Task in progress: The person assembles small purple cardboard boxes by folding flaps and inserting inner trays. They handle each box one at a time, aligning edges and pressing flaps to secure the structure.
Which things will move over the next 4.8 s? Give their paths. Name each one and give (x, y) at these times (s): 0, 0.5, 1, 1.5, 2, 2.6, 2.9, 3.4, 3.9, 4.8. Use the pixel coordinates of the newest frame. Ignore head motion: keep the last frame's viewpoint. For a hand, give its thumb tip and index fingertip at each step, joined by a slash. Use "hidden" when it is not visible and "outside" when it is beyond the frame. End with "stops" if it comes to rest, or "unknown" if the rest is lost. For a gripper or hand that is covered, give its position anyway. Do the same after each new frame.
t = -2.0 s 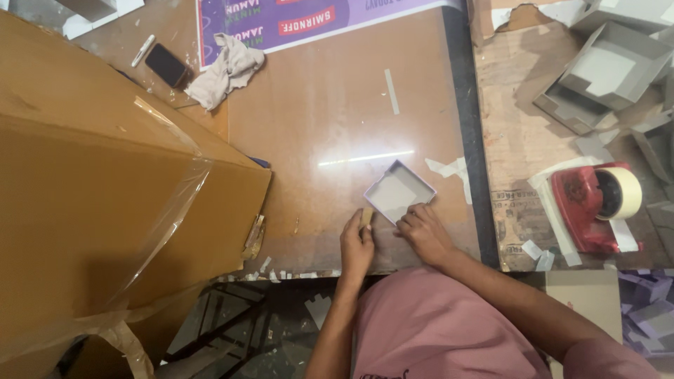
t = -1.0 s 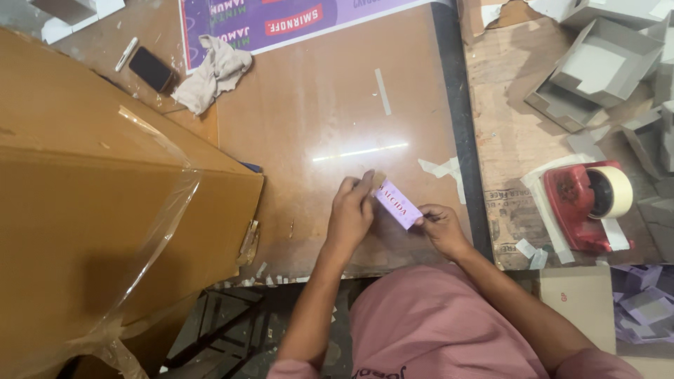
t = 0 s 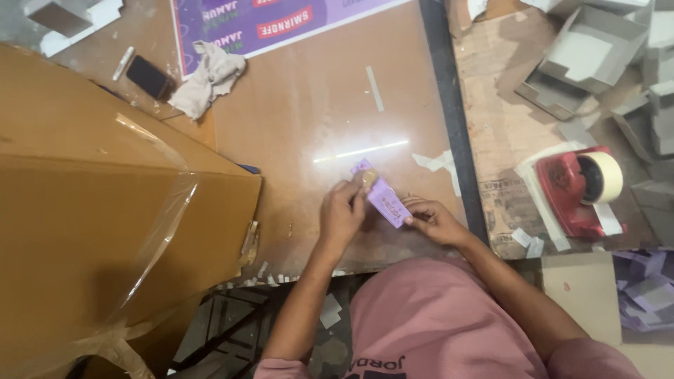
flat wooden smoothing tool: (368, 179) (400, 211) (365, 177) (364, 164) (365, 164) (368, 160) (366, 159) (366, 165) (379, 183) (364, 223)
left hand: (358, 195)/(362, 185) (380, 221)/(388, 201) (356, 191)/(364, 175) (364, 174)/(362, 157) (365, 172)/(358, 158) (369, 166)/(360, 152) (369, 167)/(359, 153) (367, 174)/(359, 159) (377, 191)/(375, 175) (366, 227)/(366, 218)
right hand: (405, 219)/(399, 219) (400, 218)/(393, 218) (402, 216)/(392, 214) (401, 214)/(392, 211) (400, 217)/(391, 217) (400, 212)/(391, 214) (400, 213)/(391, 212) (400, 215)/(390, 212) (403, 212)/(393, 207) (399, 235)/(393, 228)

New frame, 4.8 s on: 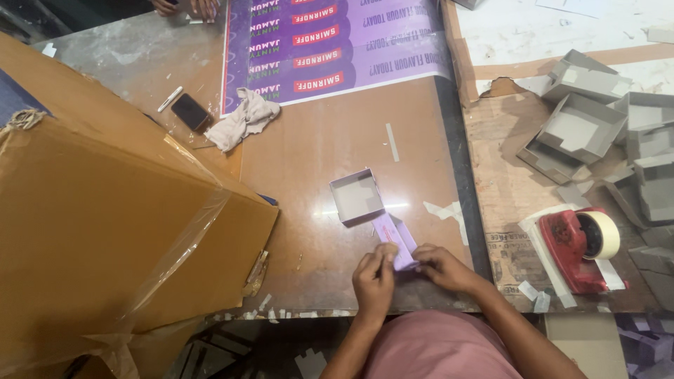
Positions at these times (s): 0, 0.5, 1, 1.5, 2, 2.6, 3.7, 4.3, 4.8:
small purple cardboard box: (397, 242) (412, 234) (414, 231) (426, 234) (431, 225) (434, 226) (433, 241) (430, 244) (421, 241)
flat wooden smoothing tool: (388, 251) (425, 244) (433, 250) (405, 200) (440, 246) (420, 200) (432, 248) (423, 208) (413, 247)
left hand: (389, 254)/(390, 246) (413, 258)/(424, 240) (419, 259)/(437, 244) (394, 213)/(398, 192) (426, 255)/(436, 236) (407, 214)/(417, 194) (415, 262)/(428, 240) (417, 222)/(417, 201) (407, 257)/(407, 244)
right hand: (416, 270)/(411, 264) (423, 262)/(417, 256) (428, 263)/(420, 258) (437, 264)/(429, 261) (433, 257)/(424, 258) (432, 252)/(422, 247) (426, 272)/(422, 255) (430, 265)/(423, 252) (455, 237)/(468, 221)

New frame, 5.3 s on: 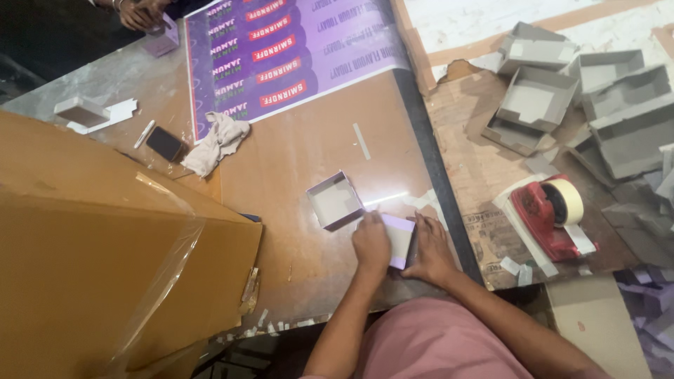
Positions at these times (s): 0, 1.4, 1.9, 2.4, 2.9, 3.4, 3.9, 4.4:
flat wooden smoothing tool: hidden (356, 242) (404, 256) (386, 246) (369, 247) (351, 248) (360, 234) (375, 226)
left hand: (380, 223)/(379, 215) (350, 253)/(356, 239) (402, 278)/(403, 256) (388, 262)/(383, 245) (366, 262)/(369, 240) (352, 254)/(345, 240) (360, 246)/(357, 227) (373, 243)/(377, 218)
right hand: (401, 272)/(417, 210) (405, 270)/(416, 217) (402, 261)/(416, 215) (405, 271)/(417, 217) (401, 270)/(415, 219) (407, 238)/(409, 234) (391, 256)/(402, 223) (399, 257)/(397, 230)

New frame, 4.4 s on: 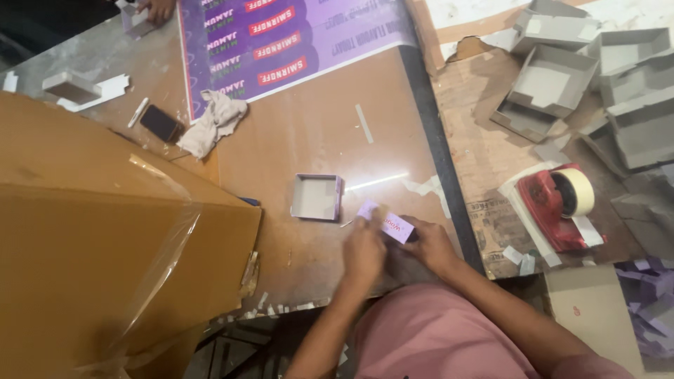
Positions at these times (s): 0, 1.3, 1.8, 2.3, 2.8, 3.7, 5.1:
small purple cardboard box: (386, 224) (391, 241) (384, 235) (376, 227) (373, 229) (374, 235) (372, 242)
flat wooden smoothing tool: (377, 216) (400, 246) (344, 229) (342, 217) (401, 242) (341, 220) (386, 229)
left hand: (375, 233)/(379, 208) (395, 255)/(388, 242) (345, 246)/(337, 227) (339, 234)/(334, 213) (391, 258)/(393, 234) (342, 230)/(338, 217) (392, 250)/(378, 226)
right hand: (401, 247)/(400, 220) (412, 260)/(408, 229) (392, 249)/(395, 227) (383, 239)/(390, 224) (386, 231)/(388, 218) (352, 252)/(342, 217) (393, 233)/(399, 205)

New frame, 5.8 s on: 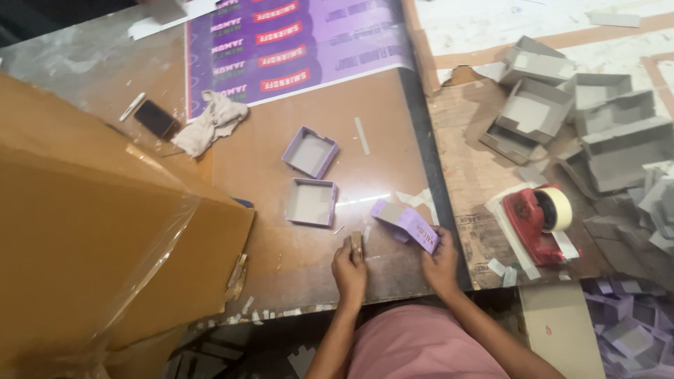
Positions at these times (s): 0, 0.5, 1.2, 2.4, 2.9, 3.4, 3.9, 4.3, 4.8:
small purple cardboard box: (405, 224) (388, 245) (381, 238) (377, 235) (426, 251) hidden hidden hidden hidden
small purple cardboard box: (312, 202) (312, 202) (312, 202) (312, 202) (312, 202) (314, 198) (332, 227) (391, 275) (369, 250)
flat wooden smoothing tool: (356, 243) (348, 227) (340, 223) (388, 231) (320, 250) (327, 201) (351, 246) (364, 280) (326, 230)
left hand: (357, 249)/(348, 235) (355, 239)/(346, 219) (341, 241)/(333, 219) (385, 248)/(380, 226) (329, 255)/(311, 245) (339, 209)/(315, 200) (349, 254)/(344, 252) (368, 290)/(371, 280) (323, 237)/(319, 229)
right hand: (426, 248)/(431, 227) (399, 253)/(402, 236) (392, 245)/(395, 229) (383, 242)/(393, 226) (438, 253)/(450, 236) (501, 301)/(518, 287) (486, 278)/(503, 261) (426, 287)/(423, 261) (385, 252)/(376, 256)

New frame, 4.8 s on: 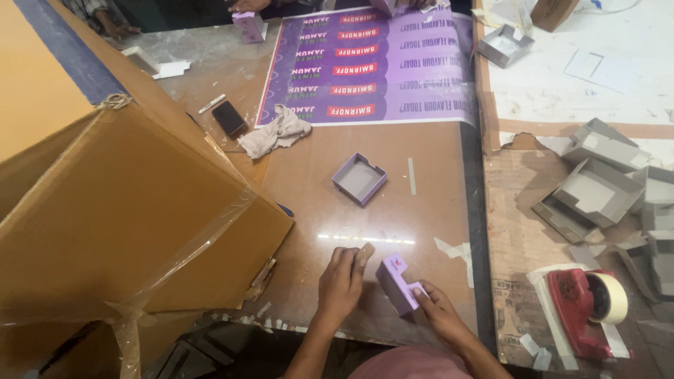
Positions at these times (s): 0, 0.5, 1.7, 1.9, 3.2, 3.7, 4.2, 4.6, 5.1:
small purple cardboard box: (401, 284) (396, 262) (391, 256) (395, 264) (391, 262) (395, 266) (393, 261) (401, 267) (398, 265)
flat wooden smoothing tool: (364, 253) (372, 244) (406, 266) (384, 235) (398, 270) (400, 270) (406, 274) (390, 237) (406, 254)
left hand: (361, 259)/(357, 250) (367, 252)/(367, 236) (390, 280)/(399, 259) (376, 255)/(383, 235) (392, 281)/(392, 261) (395, 281)/(396, 261) (397, 283)/(403, 263) (379, 254)/(383, 232) (396, 275)/(401, 251)
right hand: (414, 291)/(404, 292) (405, 283)/(398, 269) (403, 283)/(397, 279) (404, 282)/(397, 274) (404, 286)/(397, 279) (413, 286)/(409, 274) stops

